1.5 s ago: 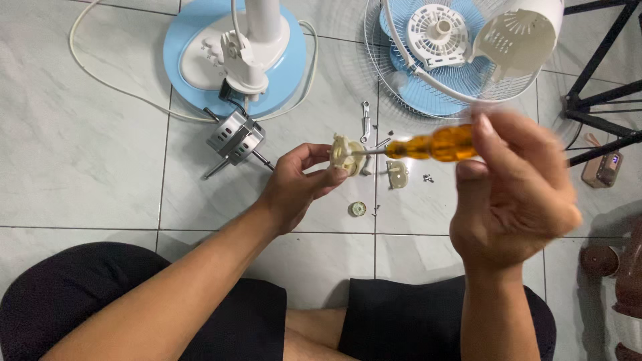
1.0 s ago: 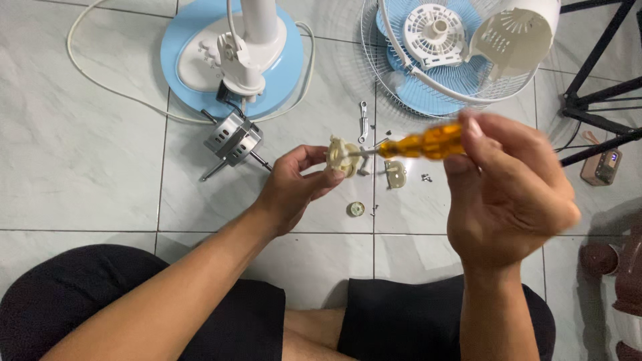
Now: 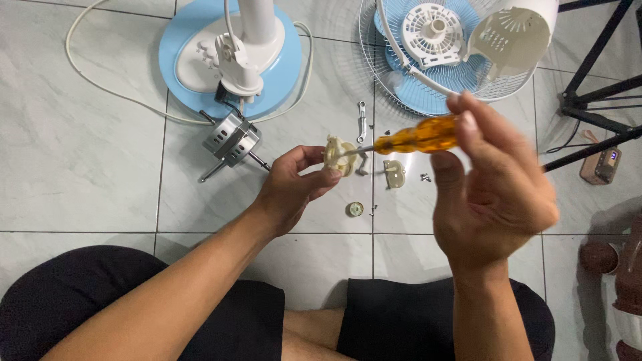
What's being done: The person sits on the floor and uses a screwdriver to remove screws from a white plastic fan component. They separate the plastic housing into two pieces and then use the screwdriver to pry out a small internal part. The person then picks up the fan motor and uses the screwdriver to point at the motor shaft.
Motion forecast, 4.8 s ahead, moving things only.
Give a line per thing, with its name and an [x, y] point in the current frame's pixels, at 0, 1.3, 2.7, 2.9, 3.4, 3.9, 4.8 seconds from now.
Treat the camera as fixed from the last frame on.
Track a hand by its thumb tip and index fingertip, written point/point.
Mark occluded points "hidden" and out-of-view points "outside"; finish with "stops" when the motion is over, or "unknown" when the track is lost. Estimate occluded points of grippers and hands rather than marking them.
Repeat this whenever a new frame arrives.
orange-handled screwdriver: [409, 139] [491, 133] [421, 192] [400, 190] [380, 186] stops
cream plastic gearbox housing: [340, 156] [330, 153] [322, 146] [324, 153] stops
left hand: [338, 174]/[333, 155] [325, 168]/[323, 148] [302, 140]/[324, 132] [302, 144]/[328, 137] [303, 142]/[329, 136] [302, 137]/[329, 134] [306, 143]/[332, 137]
right hand: [435, 141]/[448, 124] [484, 128]/[581, 120] [406, 198]/[407, 183] [384, 198]/[386, 188] [384, 192]/[382, 181] [364, 219]/[367, 196] [356, 210]/[363, 200]

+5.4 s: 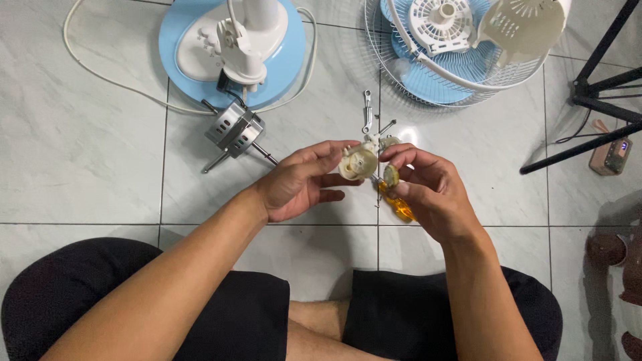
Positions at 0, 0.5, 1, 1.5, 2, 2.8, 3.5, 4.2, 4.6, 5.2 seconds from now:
small round plastic gear: [390, 175] [380, 175] [380, 171] [363, 172] stops
left hand: [336, 153]/[359, 146] [340, 155]/[361, 149] [340, 155]/[362, 149] [346, 162]/[363, 152] [348, 163]/[364, 153] [345, 161]/[363, 150] [348, 167]/[364, 152] stops
right hand: [398, 191]/[394, 174] [381, 190]/[387, 172] [379, 187]/[386, 169] [358, 183]/[370, 170] [353, 181]/[368, 171] [366, 178]/[370, 168] [358, 177]/[365, 168] [361, 178]/[366, 168] [359, 179]/[366, 168] [363, 174]/[374, 160]

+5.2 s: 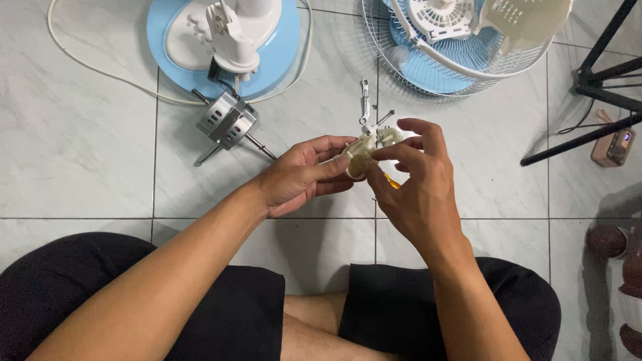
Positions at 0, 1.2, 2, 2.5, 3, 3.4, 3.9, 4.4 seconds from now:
cream plastic gearbox housing: [359, 156] [360, 157] [361, 158] [359, 158] [360, 158] [359, 157] [360, 155] [327, 128]
small round plastic gear: [358, 165] [357, 166] [357, 167] [355, 168] [355, 166] [353, 169] [337, 149] [324, 133]
left hand: [347, 158]/[361, 144] [344, 156]/[363, 143] [344, 157]/[363, 142] [344, 160]/[363, 145] [342, 158]/[362, 140] [343, 159]/[362, 144] [343, 159]/[362, 144] [310, 128]/[327, 110]
right hand: [362, 168]/[373, 152] [367, 167]/[371, 155] [367, 174]/[367, 154] [362, 178]/[364, 154] [362, 176]/[365, 149] [356, 176]/[356, 158] [352, 174]/[357, 161] [454, 128]/[453, 136]

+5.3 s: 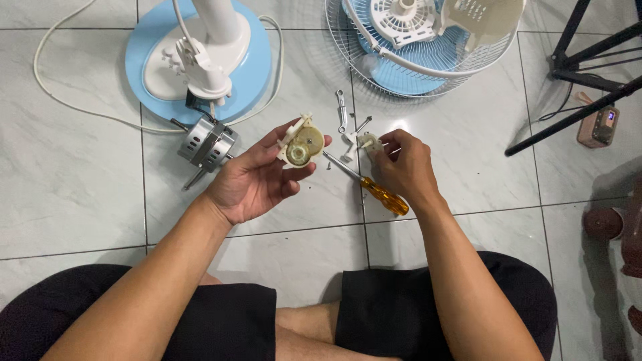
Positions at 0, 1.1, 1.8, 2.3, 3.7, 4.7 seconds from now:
cream plastic gearbox housing: [302, 142] [307, 145] [310, 149] [322, 159] [322, 164] [323, 152]
small round plastic gear: [298, 152] [303, 153] [307, 157] [318, 165] hidden hidden
cream gearbox cover with shaft: [372, 146] [375, 138] [372, 145] [342, 158] [338, 162] [340, 152]
left hand: [276, 144]/[304, 119] [281, 149]/[307, 125] [287, 153]/[310, 130] [295, 154]/[323, 144] [302, 152]/[328, 161] [311, 160]/[325, 135]
right hand: [373, 150]/[382, 147] [383, 141]/[385, 147] [358, 168]/[372, 121] [339, 185]/[346, 146] [337, 181]/[329, 161] [333, 171]/[348, 124]

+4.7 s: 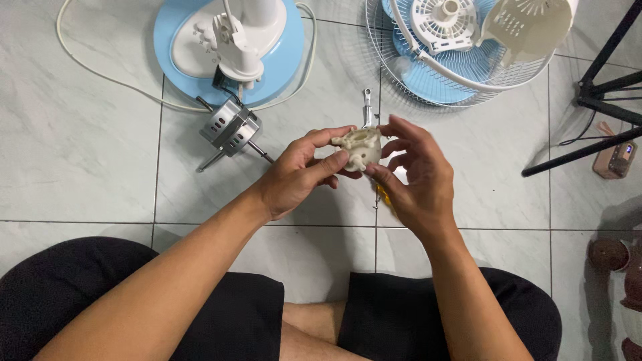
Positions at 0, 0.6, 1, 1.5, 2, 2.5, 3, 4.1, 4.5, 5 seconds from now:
cream plastic gearbox housing: [357, 148] [355, 148] [358, 149] [358, 149] [365, 160] [347, 141] [350, 151] [357, 148] [356, 138] [352, 147]
cream gearbox cover with shaft: [373, 149] [370, 151] [372, 153] [371, 152] [370, 152] [353, 135] [356, 145] hidden hidden hidden
left hand: [347, 155]/[358, 131] [342, 158]/[352, 129] [342, 164]/[354, 133] [346, 163]/[356, 134] [365, 184]/[373, 135] [350, 159]/[351, 125] [356, 170]/[350, 130] [343, 160]/[358, 134] [350, 159]/[335, 120] [354, 158]/[339, 142]
right hand: [365, 168]/[388, 123] [370, 157]/[376, 131] [369, 159]/[379, 134] [377, 152]/[372, 138] [385, 156]/[367, 159] [363, 164]/[368, 149] [357, 168]/[370, 145] [377, 151]/[374, 132] [370, 146]/[366, 138] [367, 157]/[369, 152]

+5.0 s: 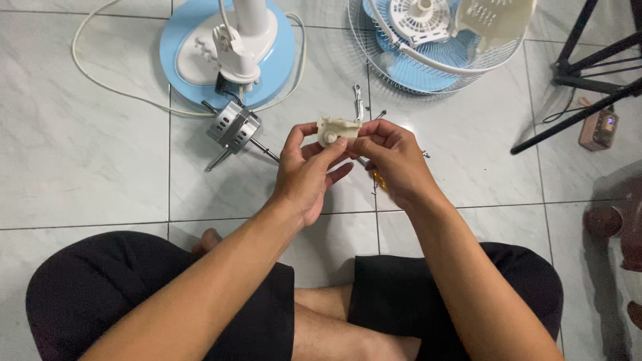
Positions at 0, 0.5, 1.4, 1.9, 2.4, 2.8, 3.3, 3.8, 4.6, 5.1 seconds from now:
cream plastic gearbox housing: [338, 132] [322, 138] [306, 121] [307, 118] [315, 122] [338, 127] [335, 131] stops
small metal screw: hidden hidden hidden hidden hidden [379, 135] [362, 142] [357, 141] [384, 129] [365, 135]
left hand: [340, 142]/[326, 130] [323, 148]/[307, 127] [308, 128]/[289, 114] [309, 126]/[290, 113] [316, 130]/[299, 115] [335, 138]/[319, 121] [335, 139]/[319, 130] [341, 144]/[328, 145] [338, 140]/[328, 141] [333, 144]/[331, 142]
right hand: [352, 141]/[355, 137] [379, 180]/[374, 174] [372, 176]/[374, 179] [376, 179]/[376, 181] [382, 165]/[383, 166] [386, 142]/[383, 131] [369, 148]/[369, 141] [362, 152]/[363, 142] [392, 132]/[392, 124] [375, 141]/[375, 134]

